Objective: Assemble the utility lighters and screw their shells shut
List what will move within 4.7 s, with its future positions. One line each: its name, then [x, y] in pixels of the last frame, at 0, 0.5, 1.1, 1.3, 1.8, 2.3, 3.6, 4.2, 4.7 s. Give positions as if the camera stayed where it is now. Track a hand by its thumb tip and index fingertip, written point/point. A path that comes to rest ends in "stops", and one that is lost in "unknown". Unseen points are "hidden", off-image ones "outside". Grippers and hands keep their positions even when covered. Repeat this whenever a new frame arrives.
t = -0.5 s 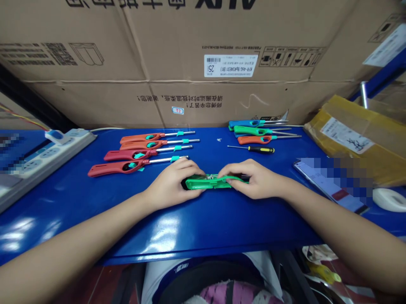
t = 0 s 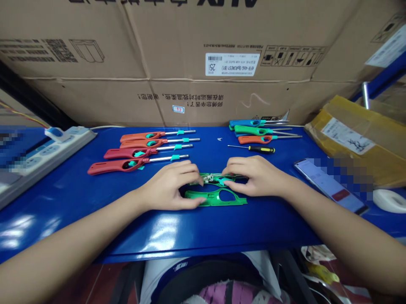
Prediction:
green lighter shell half: [213, 198] [213, 200] [213, 200] [213, 200] [213, 200] [213, 200] [213, 200] [209, 189] [207, 188]
green lighter shell half: [213, 180] [213, 179] [213, 181] [213, 181] [216, 177] [212, 170] [211, 165] stops
clear lighter fuel tank: [203, 178] [202, 178] [200, 176] [200, 181] [207, 191] [207, 191] [199, 175] stops
teal lighter trigger: [223, 182] [224, 180] [226, 181] [225, 181] [227, 180] [226, 173] [228, 179] stops
metal lighter nozzle tube with wires and teal collar: hidden hidden hidden hidden hidden hidden [247, 166] [242, 188] [241, 188]
left hand: [204, 199]/[204, 187] [204, 180]/[202, 178] [202, 181]/[200, 179] [202, 184]/[201, 182] [207, 190]/[211, 182] [204, 178]/[208, 175] [200, 179]/[200, 177] [204, 198]/[203, 189] [204, 198]/[204, 189]
right hand: [226, 184]/[224, 179] [219, 184]/[214, 173] [224, 174]/[227, 178] [223, 173]/[226, 175] [232, 180]/[228, 179] [230, 168]/[231, 171] [244, 170]/[244, 167] [244, 191]/[243, 189] [242, 192]/[247, 189]

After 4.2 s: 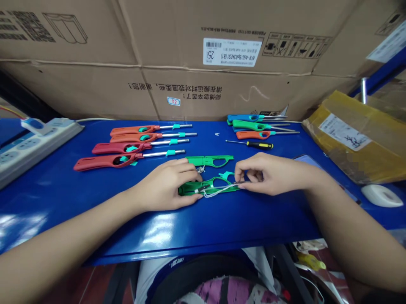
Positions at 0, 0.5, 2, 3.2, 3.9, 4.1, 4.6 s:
teal lighter trigger: [226, 175] [226, 175] [222, 176] [223, 168] [224, 170] [217, 180] [212, 182]
left hand: [200, 195]/[200, 185] [201, 195]/[200, 185] [198, 190]/[199, 189] [198, 191]/[200, 191] [198, 187]/[200, 188] stops
right hand: [242, 187]/[241, 186] [240, 188]/[245, 186] [229, 177]/[226, 178] [228, 170]/[230, 167] [232, 175]/[235, 178] [229, 183]/[229, 186] [223, 185]/[224, 187]

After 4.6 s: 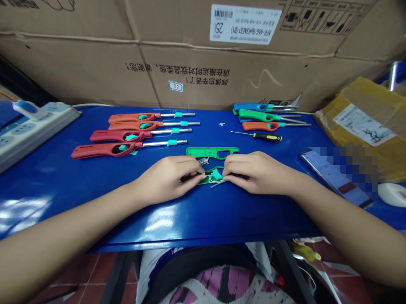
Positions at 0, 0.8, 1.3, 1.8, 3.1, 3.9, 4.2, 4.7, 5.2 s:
teal lighter trigger: [216, 174] [216, 171] [217, 169] [217, 169] [219, 164] [221, 165] [222, 164] [220, 164] [219, 172]
left hand: [203, 177]/[203, 177] [206, 175]/[208, 175] [206, 174]/[205, 176] [207, 176]/[205, 175] [209, 174]/[212, 169] [212, 182]/[213, 170] [212, 181]/[214, 168] [210, 182]/[212, 169] [205, 186]/[210, 174]
right hand: [227, 178]/[228, 180] [226, 173]/[229, 178] [225, 172]/[228, 177] [226, 171]/[227, 176] [229, 165]/[230, 171] [231, 165]/[232, 169] [232, 164]/[234, 168] [231, 164]/[230, 168] [229, 173]/[231, 179]

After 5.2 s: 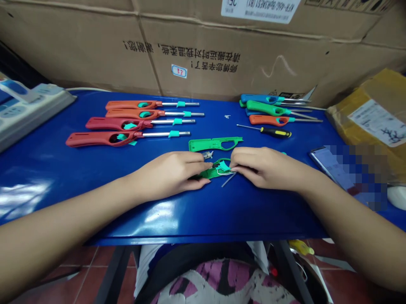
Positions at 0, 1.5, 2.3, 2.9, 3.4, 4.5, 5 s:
metal lighter nozzle tube with wires and teal collar: hidden [245, 172] [244, 169] hidden hidden [256, 166] [255, 168]
right hand: [234, 169]/[235, 175] [231, 166]/[234, 167] [233, 173]/[233, 173] [230, 177]/[228, 176] [232, 174]/[232, 179] stops

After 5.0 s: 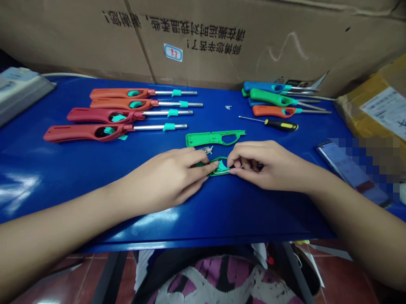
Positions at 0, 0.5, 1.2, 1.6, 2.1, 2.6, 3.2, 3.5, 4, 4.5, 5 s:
clear lighter fuel tank: [206, 151] [206, 151] [206, 151] [206, 151] [198, 152] [197, 150] [207, 159] [208, 160] [210, 160] stops
teal lighter trigger: [221, 167] [222, 167] [222, 168] [222, 168] [222, 167] [224, 166] [227, 163] [228, 162] [228, 163] [227, 166] hidden
left hand: [207, 179]/[219, 168] [206, 179]/[220, 168] [207, 179]/[221, 169] [207, 179]/[221, 169] [202, 153]/[202, 150] [196, 153]/[195, 150] [211, 164]/[212, 160] [211, 164]/[212, 161] [212, 165]/[213, 161] stops
right hand: [233, 171]/[233, 172] [235, 171]/[234, 171] [234, 171]/[233, 172] [234, 170]/[230, 172] [232, 170]/[218, 172] [234, 168]/[220, 169] [235, 163]/[230, 163] [235, 162]/[232, 160] [231, 169]/[228, 169] [230, 164]/[227, 164] [228, 165]/[227, 168]

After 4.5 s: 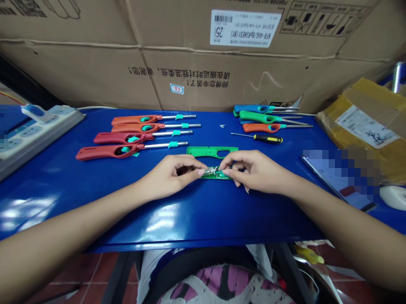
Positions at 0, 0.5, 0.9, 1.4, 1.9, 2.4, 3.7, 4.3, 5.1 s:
right hand: [223, 173]/[221, 173] [222, 174]/[222, 177] [222, 174]/[222, 177] [222, 174]/[221, 178] [221, 174]/[220, 179] [220, 175]/[219, 179] [219, 174]/[219, 176] [223, 172]/[218, 173] [224, 190]/[209, 175]

